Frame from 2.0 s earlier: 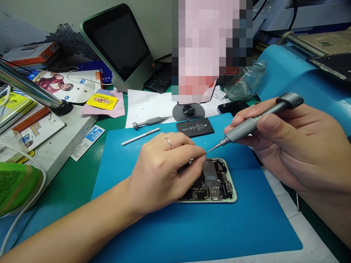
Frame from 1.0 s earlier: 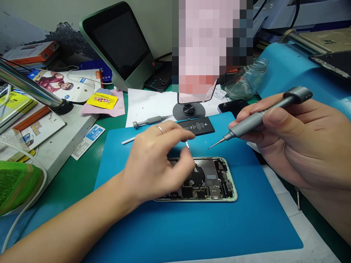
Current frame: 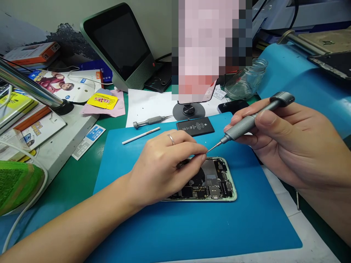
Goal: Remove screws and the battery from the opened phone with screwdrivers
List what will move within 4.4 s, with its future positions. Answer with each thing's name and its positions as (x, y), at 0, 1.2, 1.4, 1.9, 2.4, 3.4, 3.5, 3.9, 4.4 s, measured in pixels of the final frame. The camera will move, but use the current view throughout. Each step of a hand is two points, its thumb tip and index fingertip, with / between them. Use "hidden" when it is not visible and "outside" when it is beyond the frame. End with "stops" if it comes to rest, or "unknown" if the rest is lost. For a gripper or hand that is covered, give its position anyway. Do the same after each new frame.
gray precision screwdriver: (250, 123) (247, 124) (248, 124) (253, 122) (288, 118) (264, 137) (263, 137) (260, 138) (258, 137)
left hand: (202, 153)/(207, 154) (201, 152)/(204, 158) (201, 153)/(204, 158) (203, 152)/(205, 158) (207, 145)/(206, 155) (198, 135)/(201, 144) stops
right hand: (254, 111)/(247, 114) (250, 115)/(240, 116) (250, 117)/(242, 116) (254, 113)/(247, 113) (309, 108)/(283, 115) (260, 130)/(252, 129) (255, 131)/(248, 130) (252, 131)/(247, 130) (250, 126)/(243, 133)

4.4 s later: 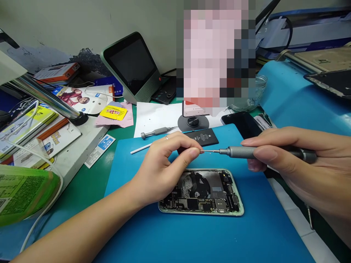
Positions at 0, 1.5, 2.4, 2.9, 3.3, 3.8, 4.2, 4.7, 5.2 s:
gray precision screwdriver: (258, 153) (254, 151) (254, 151) (253, 151) (233, 164) (230, 159) (239, 156) (239, 151) (246, 133)
left hand: (200, 148)/(203, 156) (197, 147)/(202, 155) (198, 148)/(203, 152) (200, 156)/(203, 140) (216, 170)/(211, 153) (213, 162)/(210, 155) (219, 163)/(216, 153) (223, 168)/(220, 158) (183, 149)/(192, 149)
right hand: (249, 143)/(244, 148) (243, 145)/(240, 141) (244, 141)/(239, 145) (244, 143)/(237, 144) (225, 164)/(219, 160) (227, 168)/(228, 149) (229, 161)/(250, 127) (225, 164)/(271, 124) (236, 137)/(262, 105)

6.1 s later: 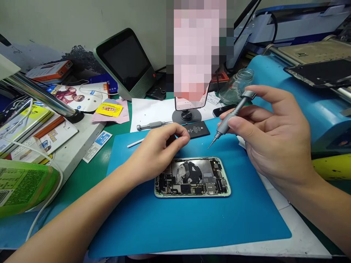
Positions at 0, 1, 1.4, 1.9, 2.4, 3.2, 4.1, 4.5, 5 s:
small metal bracket: hidden (188, 148) (191, 148) (189, 145) (188, 143) (181, 145) hidden hidden hidden
left hand: (187, 137)/(187, 143) (195, 137)/(190, 145) (196, 137)/(188, 144) (187, 141)/(190, 142) (192, 138)/(191, 141) (178, 145)/(182, 147) (173, 142)/(173, 146) (175, 140)/(169, 145) (173, 141)/(171, 142)

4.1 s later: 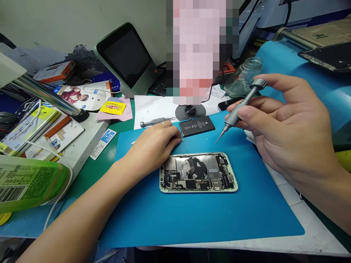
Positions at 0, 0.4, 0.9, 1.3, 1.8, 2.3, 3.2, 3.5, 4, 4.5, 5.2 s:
small metal bracket: hidden hidden hidden hidden (181, 140) hidden hidden (189, 144) (192, 143) (195, 145) (198, 146)
left hand: (177, 138)/(177, 142) (179, 136)/(173, 141) (177, 137)/(175, 139) (178, 137)/(176, 141) (173, 133)/(173, 138) (176, 141)/(181, 144) (180, 140)/(179, 144) (186, 140)/(185, 146) (192, 142)/(189, 143) (195, 143)/(199, 146) (203, 146)/(204, 149)

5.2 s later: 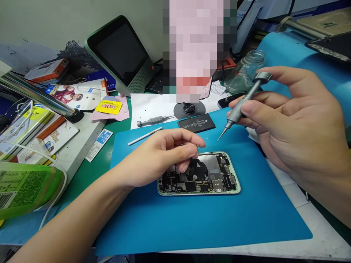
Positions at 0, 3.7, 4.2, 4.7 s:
gray precision screwdriver: (243, 106) hidden hidden (266, 141)
left hand: (203, 146)/(205, 149) (216, 208)/(225, 182) (203, 203)/(222, 182) (204, 201)/(222, 179)

